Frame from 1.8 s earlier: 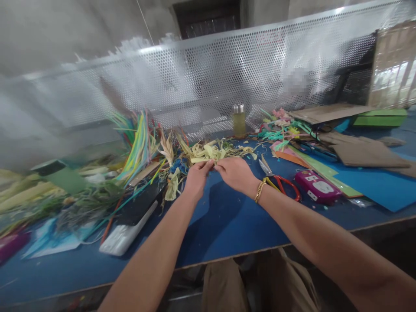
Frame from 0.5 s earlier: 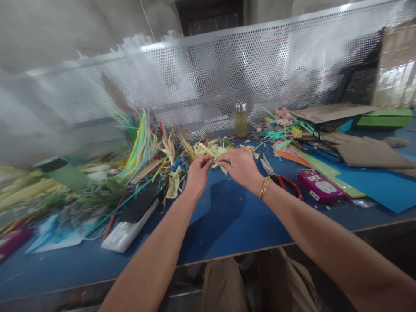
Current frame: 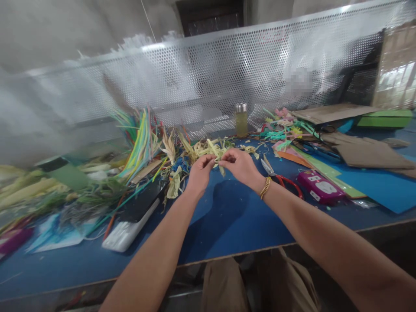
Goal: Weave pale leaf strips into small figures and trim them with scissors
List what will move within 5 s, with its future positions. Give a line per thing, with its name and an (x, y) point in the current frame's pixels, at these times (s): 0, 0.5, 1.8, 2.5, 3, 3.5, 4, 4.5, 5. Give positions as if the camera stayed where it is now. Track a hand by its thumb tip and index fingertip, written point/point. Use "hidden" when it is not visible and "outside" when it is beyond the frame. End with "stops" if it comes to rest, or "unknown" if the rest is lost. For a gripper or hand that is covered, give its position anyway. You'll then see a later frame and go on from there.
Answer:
left hand: (216, 161)/(218, 159) (216, 163)/(220, 158) (222, 166)/(213, 159) (219, 161)/(213, 164) (215, 161)/(210, 162) stops
right hand: (220, 163)/(223, 164) (219, 162)/(221, 163) (220, 162)/(219, 162) (221, 162)/(221, 163) (221, 166)/(212, 168) (218, 162)/(216, 164) (221, 158)/(225, 161) (219, 159)/(225, 165) (216, 160)/(222, 165)

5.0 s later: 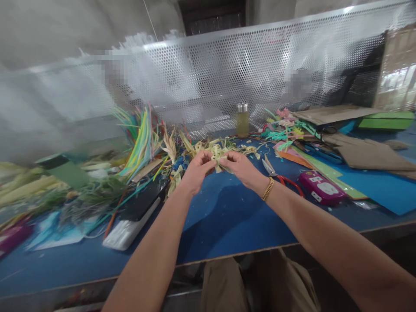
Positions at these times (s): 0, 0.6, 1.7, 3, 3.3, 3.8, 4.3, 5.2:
left hand: (219, 162)/(213, 161) (220, 160)/(213, 158) (219, 162)/(214, 160) (219, 171)/(218, 165) (220, 171)/(220, 163) (223, 162)/(216, 162) (215, 160)/(209, 160) (220, 167)/(219, 166)
right hand: (218, 160)/(224, 165) (218, 164)/(220, 162) (220, 161)/(221, 162) (219, 164)/(225, 168) (220, 163)/(223, 164) (220, 160)/(223, 162) (217, 167)/(216, 169) (218, 166)/(215, 163)

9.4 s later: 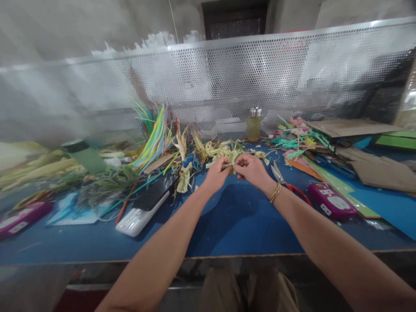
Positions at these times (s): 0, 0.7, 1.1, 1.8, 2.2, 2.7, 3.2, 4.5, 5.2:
right hand: (234, 168)/(236, 167) (235, 163)/(235, 165) (233, 164)/(234, 167) (234, 163)/(235, 167) (232, 165)/(231, 169) (233, 168)/(234, 170) (233, 167)/(235, 170) (233, 165)/(236, 167) (239, 153)/(241, 158)

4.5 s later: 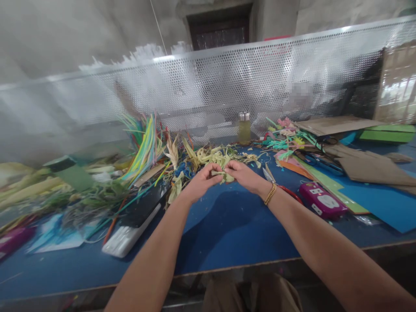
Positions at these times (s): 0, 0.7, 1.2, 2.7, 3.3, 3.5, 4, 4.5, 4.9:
pale woven leaf-strip figure: (225, 174) (223, 172) (220, 167) (219, 165) (220, 172) (221, 173) (217, 164) (215, 164) (219, 173)
left hand: (222, 177)/(221, 174) (226, 179)/(222, 170) (223, 173)/(218, 165) (219, 169)/(211, 163) (225, 175)/(221, 167) (222, 173)/(220, 172) (220, 171)/(214, 163) (219, 169)/(216, 162) (222, 169)/(219, 173)
right hand: (223, 172)/(226, 173) (228, 160)/(230, 164) (222, 172)/(222, 170) (225, 164)/(226, 172) (225, 170)/(224, 172) (224, 171)/(223, 172) (229, 166)/(229, 168) (227, 165)/(223, 165) (221, 170)/(224, 173)

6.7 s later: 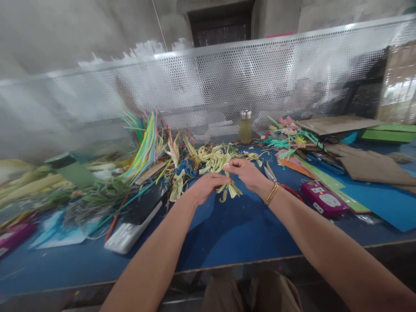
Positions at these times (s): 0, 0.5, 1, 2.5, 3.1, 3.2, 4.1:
pale woven leaf-strip figure: (228, 185) (217, 167) (218, 170) (223, 174) (223, 175) (223, 175) (220, 166)
left hand: (229, 180)/(229, 183) (221, 166)/(223, 165) (225, 172)/(220, 170) (227, 175)/(225, 170) (224, 173)/(223, 172) (222, 174)/(223, 174) (209, 163)/(211, 162)
right hand: (223, 167)/(230, 174) (225, 169)/(229, 167) (226, 171)/(224, 172) (227, 170)/(227, 172) (227, 170)/(226, 172) (228, 169)/(227, 172) (230, 163)/(231, 165)

